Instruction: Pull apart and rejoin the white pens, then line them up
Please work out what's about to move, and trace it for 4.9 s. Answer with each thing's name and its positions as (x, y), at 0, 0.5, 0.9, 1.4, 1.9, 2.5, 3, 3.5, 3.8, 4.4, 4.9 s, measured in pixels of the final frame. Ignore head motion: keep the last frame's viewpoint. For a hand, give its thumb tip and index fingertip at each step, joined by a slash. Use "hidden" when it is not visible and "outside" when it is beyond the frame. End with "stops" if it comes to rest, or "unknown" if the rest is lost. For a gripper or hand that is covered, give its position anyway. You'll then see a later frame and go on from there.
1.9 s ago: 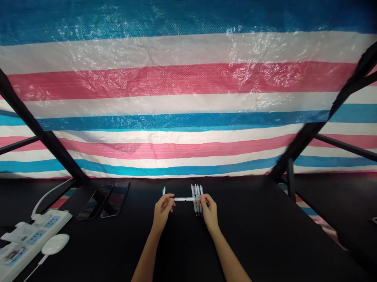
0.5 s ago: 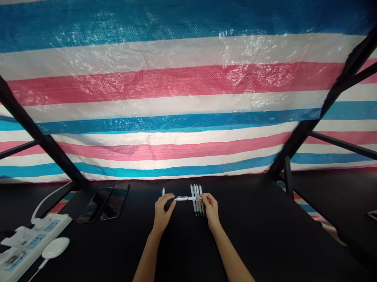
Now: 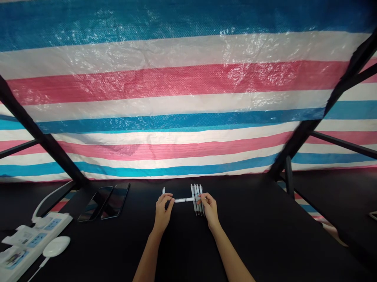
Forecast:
left hand: (173, 198)/(174, 203) (173, 199)/(175, 199) (172, 198)/(173, 201) (169, 197)/(172, 204) (164, 196)/(169, 200) (164, 196)/(169, 201) (164, 196)/(168, 201) (165, 196)/(168, 204) (167, 196)/(168, 206) stops
right hand: (201, 193)/(199, 198) (203, 192)/(200, 197) (201, 193)/(198, 197) (200, 194)/(196, 192) (209, 193)/(205, 193) (209, 193)/(205, 194) (206, 193)/(202, 195) (206, 193)/(202, 195) (197, 196)/(195, 195) (194, 199)/(193, 200) (195, 198)/(194, 199)

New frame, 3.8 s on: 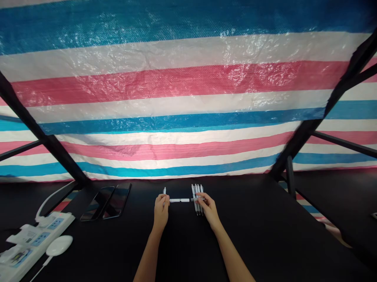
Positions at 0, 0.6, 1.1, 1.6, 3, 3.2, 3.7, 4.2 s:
right hand: (198, 196)/(196, 195) (195, 199)/(194, 200) (196, 198)/(195, 199) (193, 202)/(193, 201) (195, 200)/(196, 201) stops

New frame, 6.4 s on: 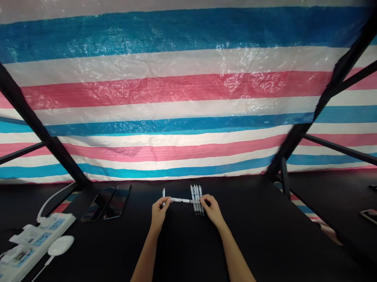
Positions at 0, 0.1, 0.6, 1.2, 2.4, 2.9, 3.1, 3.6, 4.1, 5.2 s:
white pen: (185, 201) (184, 199) (185, 200) (184, 202) (178, 205) (177, 208) (178, 209) (177, 211) (176, 207) (164, 205)
left hand: (170, 198)/(171, 198) (169, 198)/(171, 198) (170, 199)/(171, 199) (170, 199)/(172, 200) (175, 192)/(169, 183) (176, 195)/(169, 183) (176, 196)/(173, 185) (179, 198)/(172, 184) (175, 196)/(171, 186) (161, 192)/(158, 185)
right hand: (200, 198)/(199, 201) (199, 200)/(199, 201) (201, 198)/(199, 202) (197, 201)/(197, 202) (223, 218)/(221, 206) unknown

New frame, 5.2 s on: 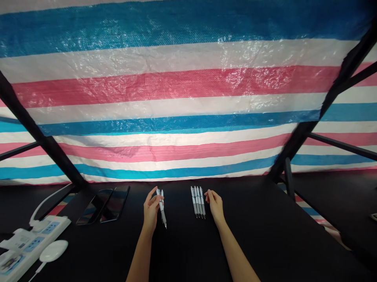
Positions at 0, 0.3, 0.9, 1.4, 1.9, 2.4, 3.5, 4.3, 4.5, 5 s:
white pen: (162, 208) (162, 209) (168, 203) (165, 201) (167, 192) stops
left hand: (160, 194)/(157, 186) (162, 195)/(159, 187) (169, 197)/(167, 194) (167, 201)/(169, 194) (169, 200)/(170, 195) (169, 198)/(169, 191) (173, 200)/(175, 204) (173, 199)/(176, 202) (173, 199)/(175, 199) (173, 200)/(175, 199)
right hand: (209, 189)/(205, 197) (208, 189)/(205, 197) (208, 189)/(205, 197) (207, 189)/(204, 197) (193, 201)/(197, 204) (193, 199)/(192, 202) (194, 196)/(196, 209) (197, 195)/(198, 207) (197, 196)/(196, 203) (197, 196)/(195, 202)

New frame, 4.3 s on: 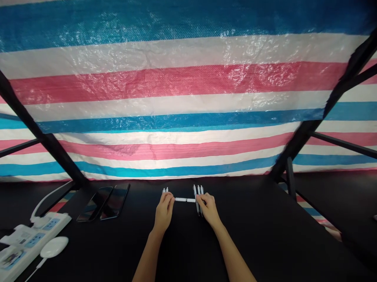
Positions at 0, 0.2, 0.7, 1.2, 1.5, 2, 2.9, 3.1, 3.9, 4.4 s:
white pen: (187, 200) (187, 199) (187, 199) (186, 200) (187, 198) (186, 199) (181, 197) (179, 196) (178, 197) (181, 198)
left hand: (172, 198)/(176, 201) (172, 198)/(175, 198) (173, 198)/(175, 198) (171, 197)/(173, 203) (173, 198)/(174, 196) (172, 197)/(174, 202) (164, 194)/(167, 204) (161, 194)/(164, 205) (160, 193)/(163, 205) (164, 194)/(165, 205)
right hand: (197, 194)/(198, 206) (197, 195)/(196, 202) (197, 195)/(195, 200) (196, 195)/(194, 201) (198, 194)/(195, 200) (196, 195)/(193, 200) (199, 193)/(195, 196) (204, 191)/(200, 194) (203, 191)/(199, 195) (197, 194)/(194, 197)

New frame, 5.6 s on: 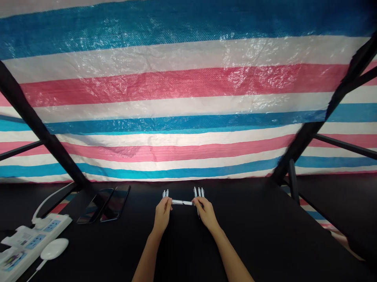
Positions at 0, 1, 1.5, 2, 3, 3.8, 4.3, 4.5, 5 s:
left hand: (171, 198)/(173, 205) (172, 198)/(173, 202) (169, 198)/(170, 196) (173, 199)/(172, 197) (172, 198)/(171, 197) (169, 197)/(169, 196) (169, 196)/(168, 196) stops
right hand: (195, 197)/(191, 204) (196, 198)/(194, 203) (194, 200)/(191, 202) (196, 197)/(194, 202) (193, 199)/(192, 204) (190, 205)/(189, 200) (192, 201)/(190, 202) (191, 203)/(191, 199) (193, 200)/(192, 196)

